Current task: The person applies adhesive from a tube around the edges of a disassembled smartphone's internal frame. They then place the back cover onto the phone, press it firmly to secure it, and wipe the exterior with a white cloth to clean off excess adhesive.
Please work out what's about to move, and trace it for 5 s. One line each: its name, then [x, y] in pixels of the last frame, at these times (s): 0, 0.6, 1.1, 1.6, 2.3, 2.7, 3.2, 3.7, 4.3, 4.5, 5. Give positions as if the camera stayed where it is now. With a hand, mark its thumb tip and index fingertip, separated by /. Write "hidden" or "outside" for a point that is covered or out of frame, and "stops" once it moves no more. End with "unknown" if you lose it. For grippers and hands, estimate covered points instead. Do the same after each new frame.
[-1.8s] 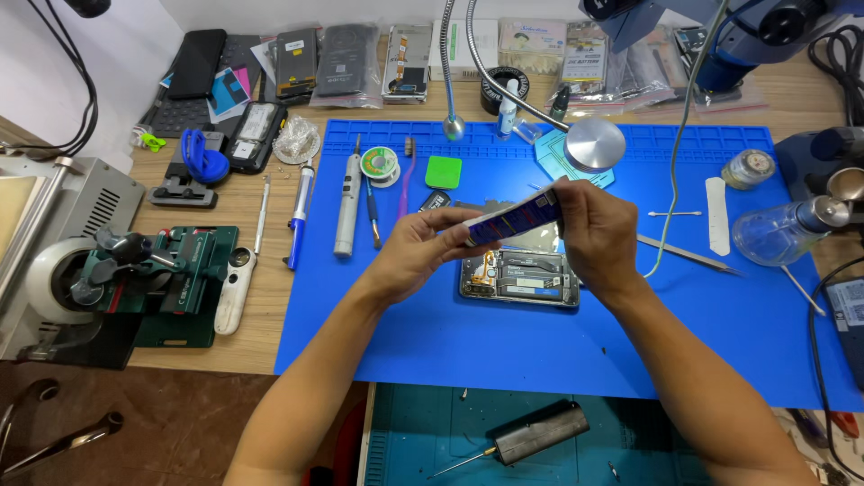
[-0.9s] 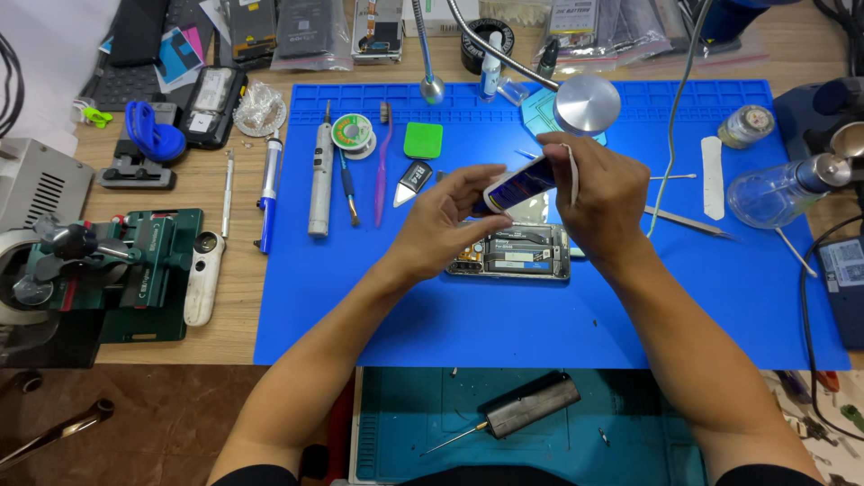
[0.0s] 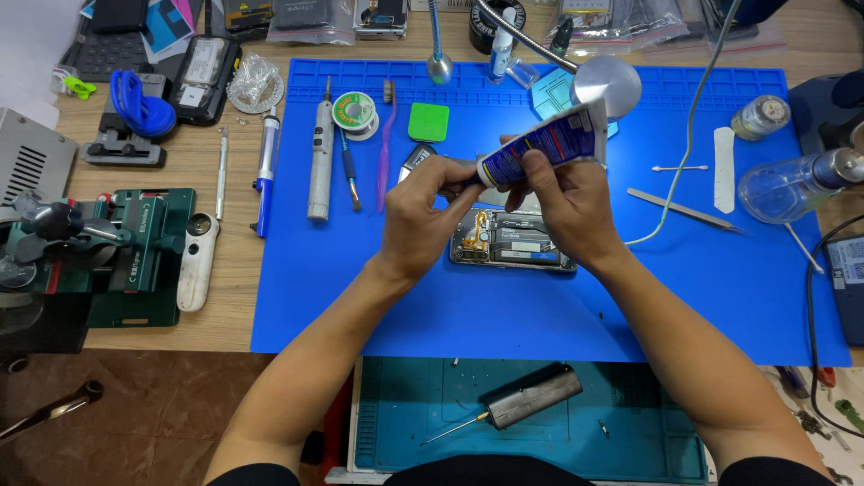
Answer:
blue and white adhesive tube: [543, 147] [536, 146] [561, 150] [538, 163] [504, 169] [507, 167] [510, 167] [533, 161] [499, 184] [502, 179] [496, 194]
small adhesive tube cap: hidden hidden [464, 171] [405, 150] [413, 155] [413, 156] [416, 157] [416, 156] [436, 199] stops
left hand: [482, 183]/[477, 169] [473, 187]/[484, 183] [461, 175]/[473, 167] [427, 142]/[428, 131] [432, 146]/[431, 138] [432, 147]/[431, 140] [433, 150]/[434, 144] [404, 150]/[429, 145] [482, 208]/[466, 212] stops
right hand: [528, 153]/[501, 173] [518, 160]/[499, 184] [535, 144]/[512, 148] [513, 158]/[502, 174] [485, 166]/[494, 203] [488, 165]/[497, 200] [494, 166]/[505, 200] [510, 149]/[485, 175] [525, 152]/[518, 130] [546, 153]/[517, 128] [517, 164]/[506, 182]

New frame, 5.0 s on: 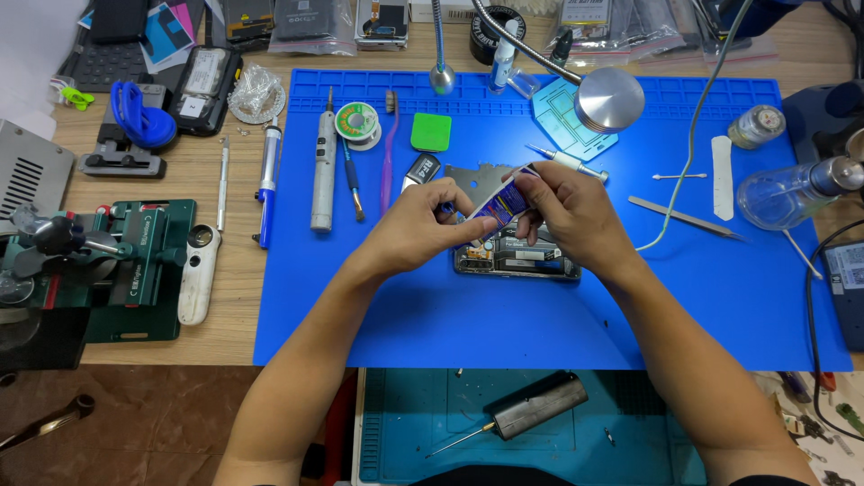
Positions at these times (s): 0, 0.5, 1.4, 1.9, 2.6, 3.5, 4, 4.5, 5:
blue and white adhesive tube: [502, 207] [503, 205] [511, 194] [508, 196] [516, 197] [534, 200] [546, 202] [559, 203] [577, 206]
small adhesive tube cap: [445, 211] [446, 208] [415, 172] [415, 172] [416, 173] [418, 174] stops
left hand: [490, 224]/[475, 227] [490, 224]/[482, 220] [443, 164]/[443, 159] [448, 163]/[443, 158] [446, 164]/[443, 161] [450, 166]/[445, 163] stops
right hand: [523, 177]/[511, 194] [520, 178]/[515, 200] [524, 175]/[533, 204] [519, 175]/[532, 201] [530, 176]/[537, 202] [549, 182]/[556, 210] [561, 181]/[568, 212] [574, 184]/[580, 214] [593, 188]/[598, 222]

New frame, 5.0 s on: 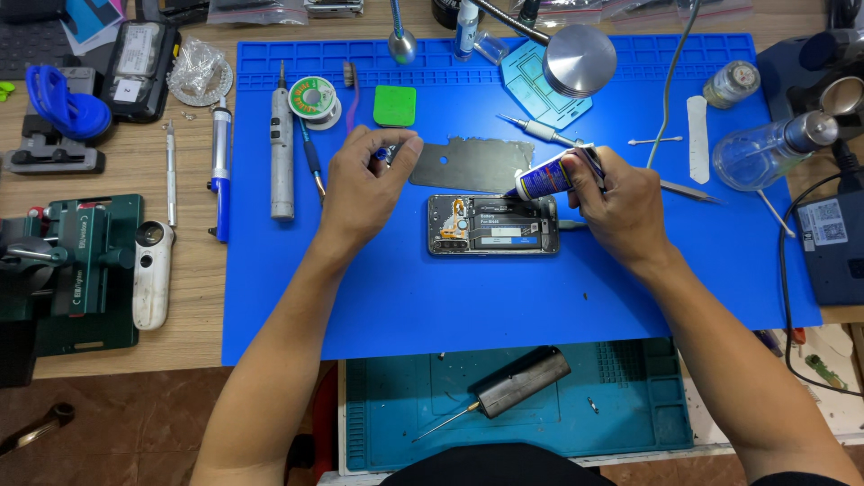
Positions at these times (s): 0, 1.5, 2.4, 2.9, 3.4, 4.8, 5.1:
blue and white adhesive tube: [551, 175] [584, 183] [602, 190] [604, 207] [606, 220] [600, 247] [630, 212]
left hand: [417, 139]/[413, 139] [437, 163]/[428, 149] stops
right hand: [567, 155]/[573, 191] [601, 166]/[608, 195] [620, 174]/[631, 199] [622, 201]/[640, 219] [623, 214]/[632, 220] [619, 241]/[628, 240] [658, 205]/[636, 216]

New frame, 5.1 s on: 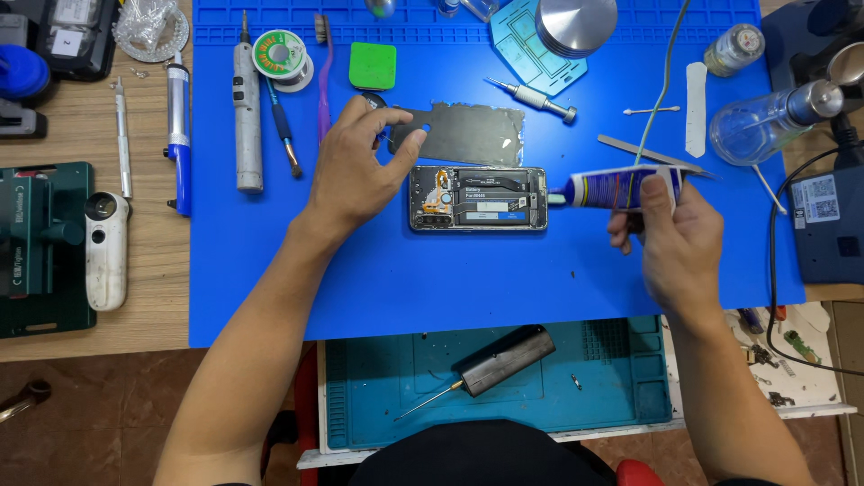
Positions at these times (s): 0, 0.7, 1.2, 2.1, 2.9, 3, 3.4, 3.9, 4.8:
blue and white adhesive tube: [621, 188] [614, 193] [595, 168] [595, 179] [598, 204] [599, 207] [600, 221] [596, 227] [586, 160]
right hand: [651, 181]/[627, 191] [640, 179]/[625, 190] [611, 161]/[622, 176] [613, 177]/[625, 181] [615, 202]/[626, 199] [615, 205]/[627, 208] [617, 218]/[628, 219] [616, 218]/[612, 221] [599, 150]/[599, 150]

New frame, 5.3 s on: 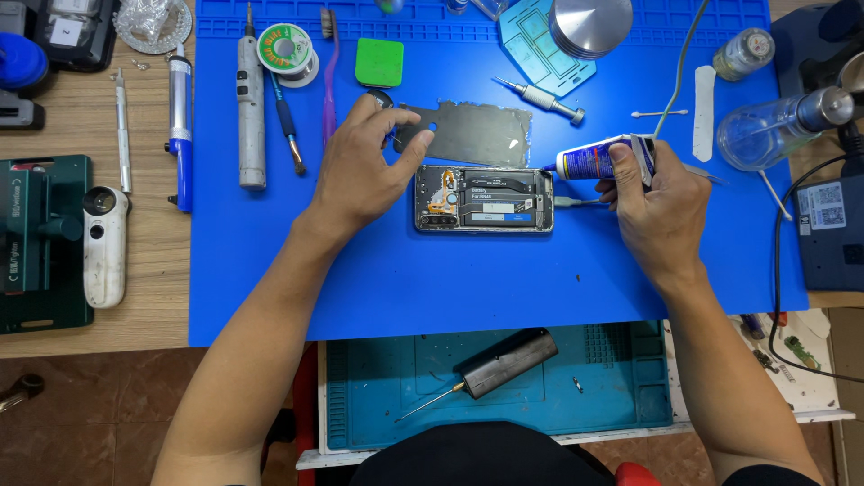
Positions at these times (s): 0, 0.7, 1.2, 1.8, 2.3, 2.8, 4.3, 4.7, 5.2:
blue and white adhesive tube: [599, 159] [604, 161] [636, 172] [618, 169] [611, 169] [633, 201] [471, 220] [463, 218] [457, 206]
left hand: [427, 135]/[421, 121] [428, 136]/[420, 122] [427, 136]/[421, 118] [428, 138]/[421, 121] [428, 140]/[422, 122] [428, 143]/[423, 125] [398, 211]/[415, 160] [395, 206]/[413, 160] [394, 202]/[413, 160]
right hand: [615, 149]/[614, 151] [623, 151]/[623, 156] [655, 159]/[639, 167] [632, 162]/[629, 162] [624, 163]/[623, 172] [645, 186]/[638, 195] [482, 211]/[486, 230] [473, 207]/[483, 228] [469, 194]/[486, 217]

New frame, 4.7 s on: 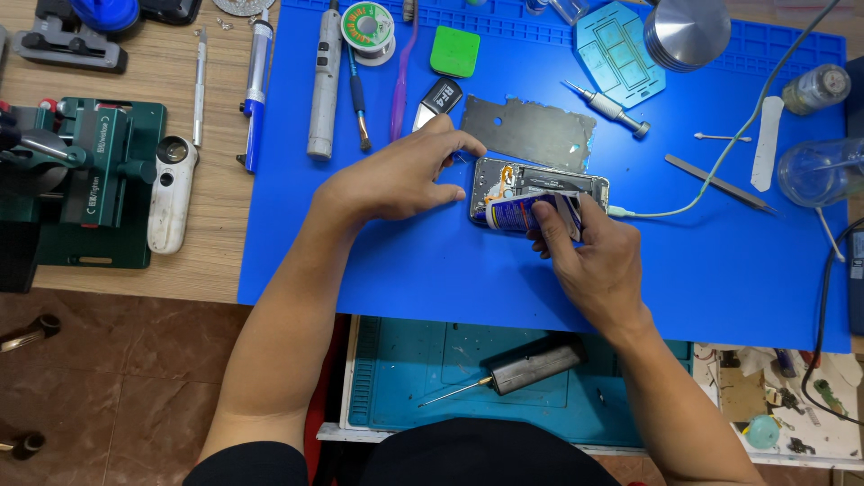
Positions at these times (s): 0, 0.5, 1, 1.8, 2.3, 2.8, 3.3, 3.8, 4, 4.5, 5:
blue and white adhesive tube: [527, 213] [520, 200] [522, 192] [522, 178] [522, 174] [524, 165] [526, 159] stops
right hand: [541, 203]/[544, 226] [536, 190]/[548, 216] [537, 182]/[551, 211] [537, 164]/[548, 195] [537, 159]/[547, 188] [545, 151]/[550, 178] [547, 145]/[551, 170] stops

